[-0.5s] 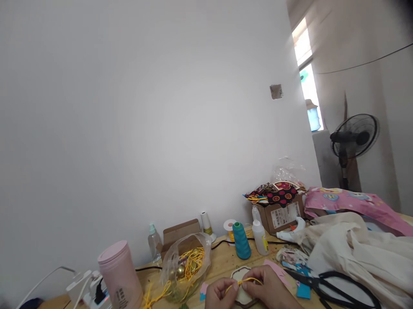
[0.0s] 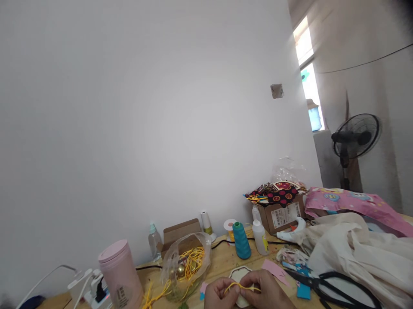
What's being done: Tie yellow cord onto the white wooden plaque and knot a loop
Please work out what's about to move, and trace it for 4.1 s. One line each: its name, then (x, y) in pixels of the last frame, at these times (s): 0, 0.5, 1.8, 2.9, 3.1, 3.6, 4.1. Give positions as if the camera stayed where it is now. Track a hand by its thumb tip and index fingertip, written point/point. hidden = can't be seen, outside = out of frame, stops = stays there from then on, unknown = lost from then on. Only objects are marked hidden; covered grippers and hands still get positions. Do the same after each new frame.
yellow knotted cord: (239, 286) (242, 290) (243, 290) (246, 295) (243, 290) stops
left hand: (239, 285)/(238, 286) (243, 286)/(243, 291) (242, 283)/(244, 294) (245, 291)/(246, 295) (243, 290)/(242, 290) (242, 289)/(241, 288) unknown
right hand: (241, 286)/(240, 288) (244, 282)/(243, 294) (244, 276)/(245, 295) (247, 265)/(250, 281) (250, 254)/(253, 269) (245, 278)/(238, 272) (244, 280)/(240, 290)

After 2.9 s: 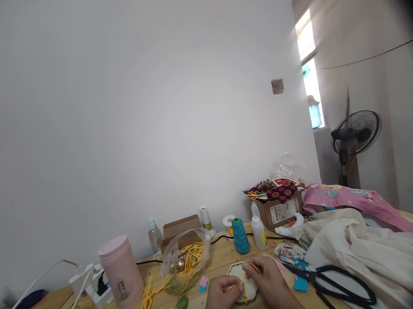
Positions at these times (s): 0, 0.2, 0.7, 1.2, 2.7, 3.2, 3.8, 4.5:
left hand: (243, 284)/(245, 288) (241, 283)/(241, 284) (240, 282)/(239, 282) unknown
right hand: (245, 260)/(248, 274) (249, 249)/(251, 263) (243, 271)/(237, 266) (243, 273)/(239, 283) (246, 275)/(243, 280) (247, 273)/(244, 279) stops

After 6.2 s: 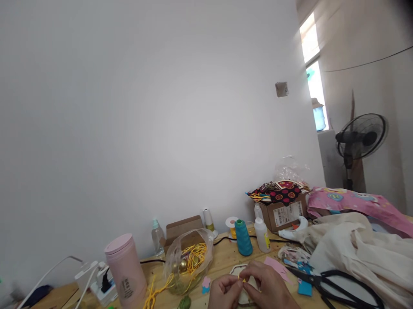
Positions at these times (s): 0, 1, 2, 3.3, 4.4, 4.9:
left hand: (242, 278)/(244, 285) (242, 278)/(235, 271) (242, 281)/(237, 274) (244, 281)/(242, 280) (241, 281)/(243, 282) (238, 277)/(240, 281)
right hand: (248, 281)/(241, 280) (245, 279)/(239, 281) (247, 281)/(245, 287) (252, 261)/(250, 269) (247, 273)/(246, 280) (247, 274)/(248, 284)

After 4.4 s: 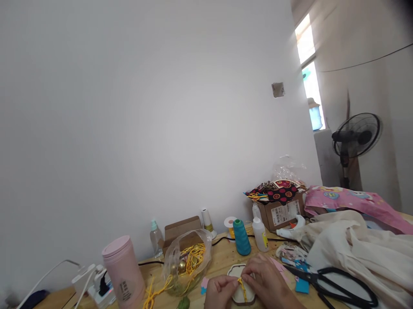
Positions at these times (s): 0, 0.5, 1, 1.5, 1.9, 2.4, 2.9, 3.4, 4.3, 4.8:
right hand: (245, 273)/(244, 280) (245, 273)/(246, 284) (245, 274)/(245, 283) (247, 271)/(245, 279) (248, 272)/(246, 280) (246, 270)/(245, 278) (244, 278)/(242, 282) (245, 280)/(244, 287) (246, 276)/(246, 288) (246, 268)/(248, 279)

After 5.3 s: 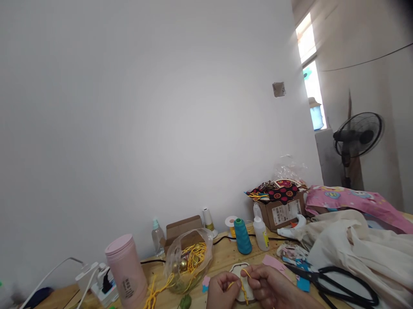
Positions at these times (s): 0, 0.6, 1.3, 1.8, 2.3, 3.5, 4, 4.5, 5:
yellow knotted cord: (243, 283) (239, 278) (242, 279) (239, 278) (241, 279) (237, 277) (238, 279) (237, 282) (241, 282)
right hand: (251, 276)/(250, 276) (239, 286)/(231, 277) (245, 292)/(235, 273) (249, 282)/(242, 282) (251, 279)/(246, 284) (244, 272)/(243, 279) (243, 270)/(245, 268) (242, 280)/(242, 276) (248, 281)/(247, 284)

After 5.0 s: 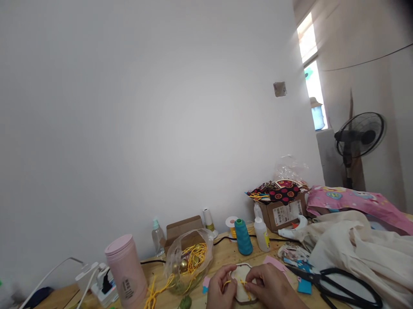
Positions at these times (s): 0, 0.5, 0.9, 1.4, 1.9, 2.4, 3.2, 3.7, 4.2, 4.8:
left hand: (237, 276)/(237, 268) (238, 276)/(236, 279) (237, 277)/(237, 284) (242, 283)/(238, 281) (243, 283)/(239, 282) (242, 278)/(242, 282) (243, 283)/(243, 284) (241, 281)/(243, 283) (246, 282)/(247, 286) (241, 277)/(245, 278)
right hand: (248, 283)/(247, 285) (250, 274)/(250, 278) (250, 261)/(248, 266) (249, 260)/(249, 268) (249, 260)/(248, 269) (245, 283)/(243, 279) (246, 286)/(248, 291) (244, 277)/(245, 296) (246, 274)/(248, 293) (246, 268)/(244, 281)

